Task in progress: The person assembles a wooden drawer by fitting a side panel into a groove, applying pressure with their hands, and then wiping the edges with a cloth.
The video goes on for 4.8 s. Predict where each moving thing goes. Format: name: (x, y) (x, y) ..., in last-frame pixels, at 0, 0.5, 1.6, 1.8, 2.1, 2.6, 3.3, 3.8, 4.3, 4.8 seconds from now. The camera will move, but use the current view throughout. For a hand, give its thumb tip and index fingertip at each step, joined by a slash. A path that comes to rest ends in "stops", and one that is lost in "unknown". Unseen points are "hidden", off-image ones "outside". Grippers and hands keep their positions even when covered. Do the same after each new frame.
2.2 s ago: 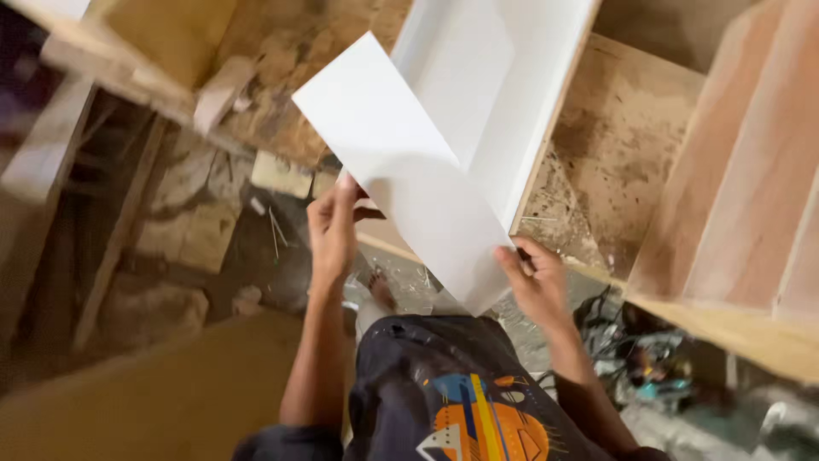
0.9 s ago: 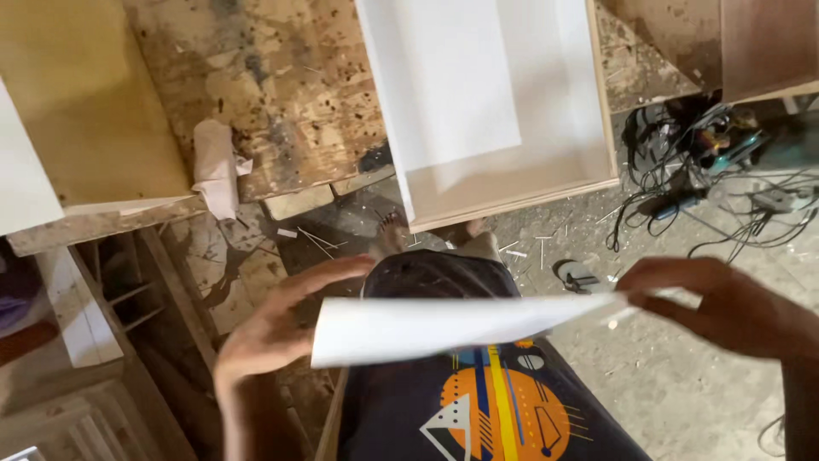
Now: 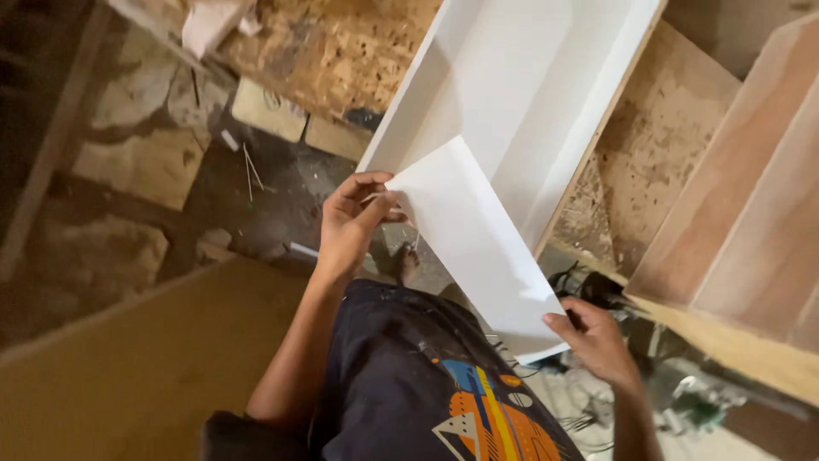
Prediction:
white laminate sheet: (480, 250) (428, 262) (423, 242) (422, 243) (424, 241) (417, 243) (416, 244) (418, 245) (424, 246) (431, 243)
left hand: (392, 194)/(391, 182) (346, 222)/(344, 216) (359, 202)/(360, 196) (359, 202)/(361, 196) (360, 200)/(362, 195) (352, 202)/(357, 195) (355, 199)/(348, 199) (354, 199)/(342, 197) (365, 193)/(345, 197) (397, 210)/(391, 213)
right hand: (549, 318)/(544, 313) (491, 304)/(488, 295) (479, 290)/(479, 279) (480, 289)/(481, 278) (482, 288)/(483, 275) (478, 285)/(477, 274) (479, 286)/(480, 277) (481, 283)/(484, 274) (479, 281)/(478, 275) (487, 279)/(484, 275)

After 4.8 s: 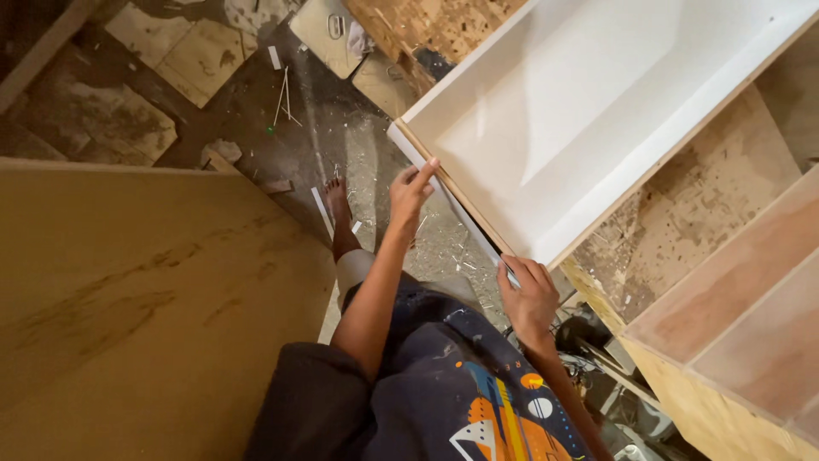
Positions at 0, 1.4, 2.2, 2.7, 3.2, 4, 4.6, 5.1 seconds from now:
white laminate sheet: (458, 210) (458, 212) (446, 211) (492, 252) (491, 249) (496, 253) (446, 195) (464, 215)
left hand: (438, 162)/(425, 169) (450, 189)/(442, 199) (495, 271)/(534, 255) (504, 254)/(528, 272) (506, 258)/(534, 272) (506, 264)/(540, 275) (469, 240)/(495, 234) (468, 226)/(468, 217)
right hand: (502, 265)/(501, 259) (519, 278)/(520, 270) (462, 243)/(462, 235) (474, 234)/(475, 229) (475, 237)/(476, 235) (498, 259)/(496, 256) (515, 270)/(500, 261) (549, 298)/(504, 262)

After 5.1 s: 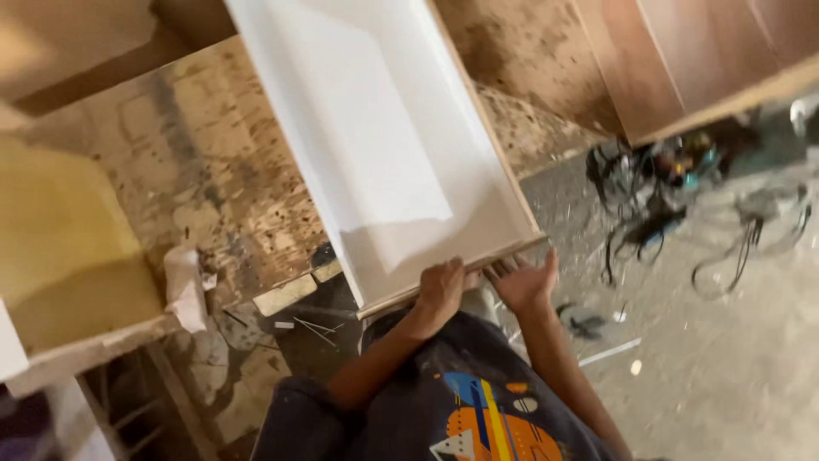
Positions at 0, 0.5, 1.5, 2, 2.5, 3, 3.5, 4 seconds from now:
pale pink cloth: (187, 287) (187, 287) (192, 285) (182, 303) (334, 304) (469, 326) (494, 276) (557, 253)
left hand: (467, 276)/(459, 270) (247, 271)/(207, 277) (233, 291)/(181, 303) (221, 326)/(192, 300) (321, 345)/(327, 290) (476, 221)/(471, 203) (481, 254)/(491, 201) (477, 260)/(494, 213)
right hand: (555, 243)/(511, 253) (590, 270)/(574, 255) (285, 315)/(285, 299) (155, 290)/(161, 273) (358, 274)/(375, 276) (520, 333)/(485, 326) (508, 281)/(491, 273) (570, 261)/(556, 262)

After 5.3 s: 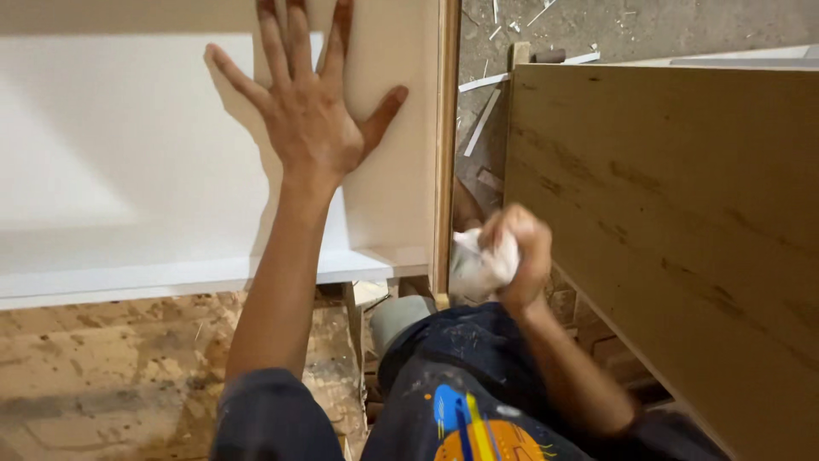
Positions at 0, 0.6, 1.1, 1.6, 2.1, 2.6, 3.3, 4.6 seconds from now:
pale pink cloth: (481, 262) (468, 235) (458, 213) (465, 102) outside (477, 8) outside (461, 221)
left hand: (412, 83)/outside (410, 72)/outside (395, 49)/outside (419, 34)/outside (414, 29)/outside (404, 40)/outside (405, 45)/outside (307, 28)/outside
right hand: (516, 225)/(496, 243) (466, 184)/(459, 205) (473, 183)/(452, 209) (467, 90)/(451, 105) outside outside/(466, 19) outside (472, 199)/(461, 222)

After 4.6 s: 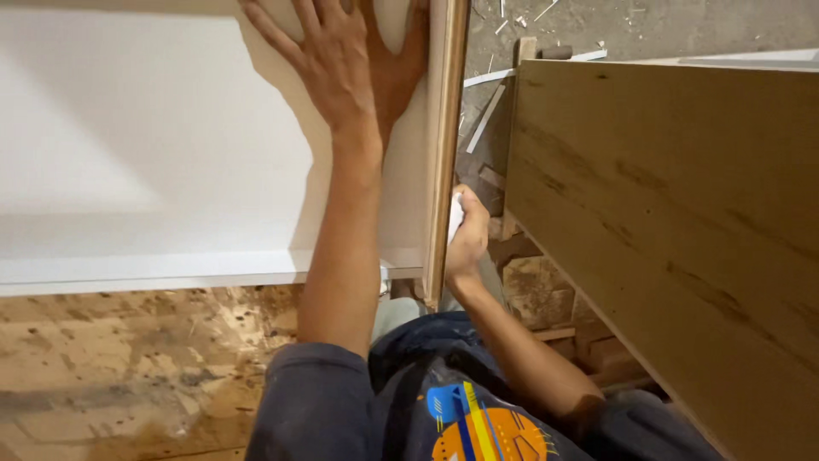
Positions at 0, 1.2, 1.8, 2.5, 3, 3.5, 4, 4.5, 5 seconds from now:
white-lined wooden drawer: (179, 122) (179, 122) (179, 122) (179, 122) (179, 122) (179, 122) (179, 122) (81, 94) outside
pale pink cloth: (456, 218) hidden outside (453, 249) (440, 361) (299, 357) (264, 349) stops
left hand: (298, 12)/outside (411, 20)/outside (405, 17)/outside (399, 5)/outside (319, 302)/(304, 225) (281, 406)/(275, 377) (234, 346)/(198, 373) (114, 224)/(87, 239) (12, 312)/(7, 325)

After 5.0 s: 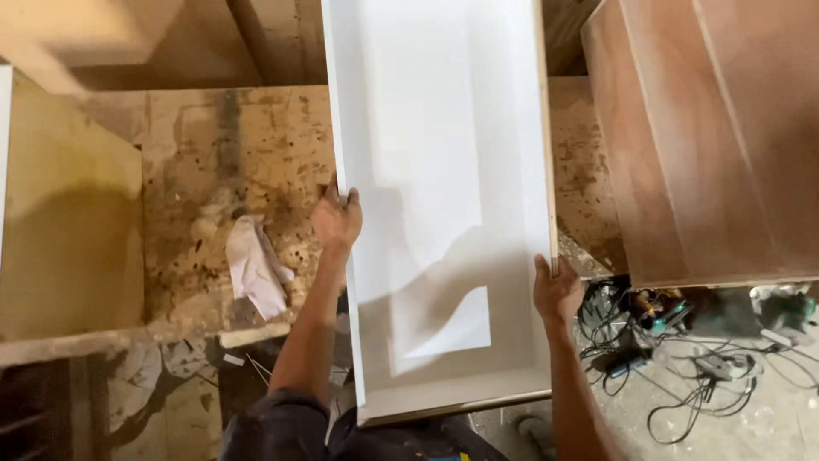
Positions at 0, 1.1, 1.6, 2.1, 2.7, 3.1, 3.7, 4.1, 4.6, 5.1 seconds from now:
white-lined wooden drawer: (442, 192) hidden (417, 407) (531, 180) (436, 203) (410, 196) (409, 186) (410, 219) (438, 226) (438, 226)
left hand: (353, 190)/(336, 176) (457, 336)/(458, 306) (140, 442)/outside (291, 310)/(213, 153) (343, 251)/(326, 236) (341, 231)/(320, 225) (346, 211)/(327, 208) (349, 204)/(327, 200) (274, 360)/(267, 366) (480, 426)/(475, 439)

